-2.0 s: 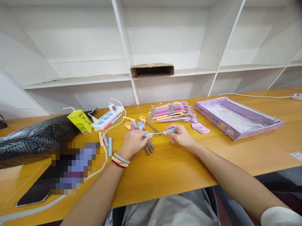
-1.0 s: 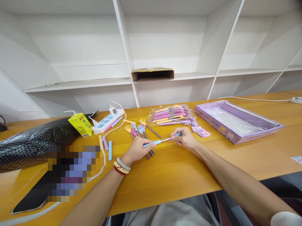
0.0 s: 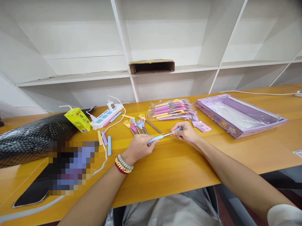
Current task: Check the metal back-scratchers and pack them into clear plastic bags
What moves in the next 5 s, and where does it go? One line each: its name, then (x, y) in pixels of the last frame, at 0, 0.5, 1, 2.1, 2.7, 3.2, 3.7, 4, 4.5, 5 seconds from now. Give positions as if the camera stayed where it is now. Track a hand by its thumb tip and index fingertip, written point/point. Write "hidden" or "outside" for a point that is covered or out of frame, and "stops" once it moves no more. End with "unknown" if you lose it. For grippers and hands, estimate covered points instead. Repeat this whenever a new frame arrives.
blue telescopic back-scratcher: (163, 136) (163, 136) (163, 136) (157, 143) (160, 139) (156, 135) (158, 116) (164, 113) (160, 117) (151, 127)
left hand: (157, 141)/(154, 143) (157, 141)/(154, 143) (155, 141)/(152, 140) (152, 144)/(144, 145) (158, 142)/(157, 139) (156, 137)/(154, 136) (123, 124)/(127, 121) (114, 123)/(118, 119) (121, 124)/(125, 122) (146, 129)/(149, 126)
right hand: (171, 133)/(172, 132) (171, 133)/(172, 132) (170, 132)/(172, 132) (164, 144)/(164, 147) (167, 140)/(165, 136) (165, 133)/(167, 134) (201, 106)/(201, 108) (228, 102)/(228, 103) (209, 106)/(209, 109) (183, 116)/(170, 120)

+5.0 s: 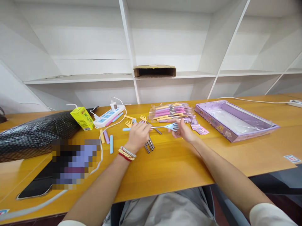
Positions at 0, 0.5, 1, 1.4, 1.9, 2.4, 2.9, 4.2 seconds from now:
blue telescopic back-scratcher: (152, 127) (155, 128) (154, 120) (162, 119) (155, 122) (154, 129) (153, 123) (159, 112)
left hand: (147, 129)/(151, 127) (154, 130)/(151, 130) (111, 119)/(110, 128) (121, 123)/(122, 122) (136, 125)/(138, 123) (154, 131)/(155, 128) (145, 126)/(149, 123) (115, 116)/(112, 114)
right hand: (183, 118)/(171, 122) (174, 121)/(175, 121) (219, 108)/(224, 109) (226, 109)/(225, 110) (203, 108)/(192, 115) (168, 125)/(164, 124) (175, 119)/(176, 123) (223, 107)/(219, 109)

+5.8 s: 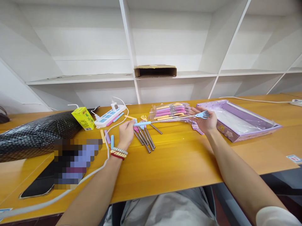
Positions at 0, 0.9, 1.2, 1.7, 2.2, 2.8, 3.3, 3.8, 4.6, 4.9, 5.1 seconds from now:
blue telescopic back-scratcher: (168, 120) (166, 130) (168, 130) (168, 134) (172, 140) (170, 140) (169, 139) (162, 139) stops
clear plastic bag: hidden hidden hidden hidden hidden hidden hidden hidden hidden (239, 127) (237, 87)
right hand: (206, 110)/(199, 108) (183, 117)/(178, 120) (178, 119)/(179, 121) (167, 130)/(167, 126) (168, 134)/(165, 133) (166, 135)/(165, 133) (170, 137)/(167, 132) (224, 119)/(230, 119) (228, 123)/(234, 123) (232, 117)/(233, 118) (232, 103)/(231, 103)

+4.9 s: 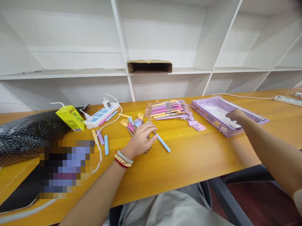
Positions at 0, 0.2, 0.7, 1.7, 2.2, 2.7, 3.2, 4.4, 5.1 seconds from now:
blue telescopic back-scratcher: (159, 138) (159, 138) (159, 138) (157, 118) (158, 124) (157, 126) (155, 127) (151, 127) (141, 126)
clear plastic bag: (231, 122) (231, 84) (151, 123) (134, 121) (132, 120) (132, 121) (138, 120) (139, 121) (138, 124)
left hand: (156, 137)/(158, 130) (151, 130)/(152, 126) (157, 132)/(160, 132) (127, 119)/(126, 118) (120, 118)/(127, 120) (132, 119)/(134, 119) (142, 123)/(143, 123) (147, 125)/(146, 123) (140, 122)/(141, 121)
right hand: (225, 113)/(226, 114) (226, 100)/(224, 99) (158, 133)/(153, 120) (164, 126)/(161, 124) (166, 128)/(165, 127) (164, 131)/(163, 130) (161, 134)/(160, 130) (157, 139)/(156, 128) (160, 135)/(161, 127)

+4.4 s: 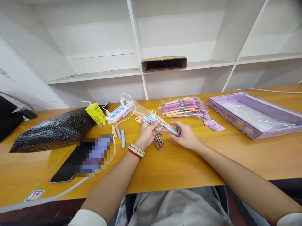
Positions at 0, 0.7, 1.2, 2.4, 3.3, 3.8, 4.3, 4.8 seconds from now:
blue telescopic back-scratcher: (164, 124) (154, 123) (154, 123) (148, 122) (162, 121) (163, 117) (153, 118) (157, 119)
clear plastic bag: (152, 117) (151, 121) (153, 121) (148, 121) (159, 114) (161, 108) (154, 117) (157, 118)
left hand: (160, 122)/(159, 119) (153, 119)/(155, 118) (158, 120)/(159, 121) (156, 121)/(154, 120) (173, 138)/(167, 123) (170, 133)/(166, 122) (155, 128)/(155, 123) (164, 127)/(159, 121)
right hand: (169, 136)/(169, 126) (173, 133)/(174, 124) (172, 138)/(170, 126) (172, 138)/(170, 137) (171, 135)/(172, 133) (171, 132)/(170, 128) (206, 123)/(208, 118) (184, 127)/(184, 119)

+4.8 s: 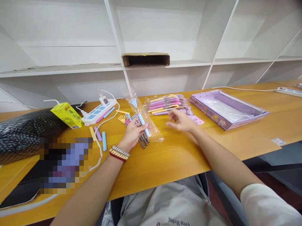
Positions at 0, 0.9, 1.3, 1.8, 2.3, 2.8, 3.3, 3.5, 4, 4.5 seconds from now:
blue telescopic back-scratcher: (141, 118) (138, 117) (139, 117) (135, 116) (146, 117) (143, 114) (147, 111) (149, 111) (151, 111) (152, 117)
clear plastic bag: (141, 117) (137, 115) (138, 115) (134, 114) (143, 110) (141, 109) (148, 104) (151, 104) (156, 105) (156, 114)
small purple label card: hidden hidden hidden hidden hidden hidden (195, 120) (194, 119) (183, 105) (179, 105)
left hand: (148, 125)/(144, 119) (148, 123)/(143, 120) (149, 124)/(145, 121) (148, 123)/(143, 121) (156, 128)/(154, 122) (153, 130)/(149, 120) (150, 128)/(147, 121) (149, 128)/(146, 120) (146, 125)/(144, 119) (144, 126)/(145, 122)
right hand: (169, 124)/(168, 116) (156, 140)/(148, 134) (157, 139)/(148, 134) (158, 137)/(155, 137) (156, 132)/(158, 132) (165, 121)/(168, 121) (189, 121)/(192, 116) (189, 119)/(191, 113) (181, 107)/(181, 111) (176, 109)/(178, 111)

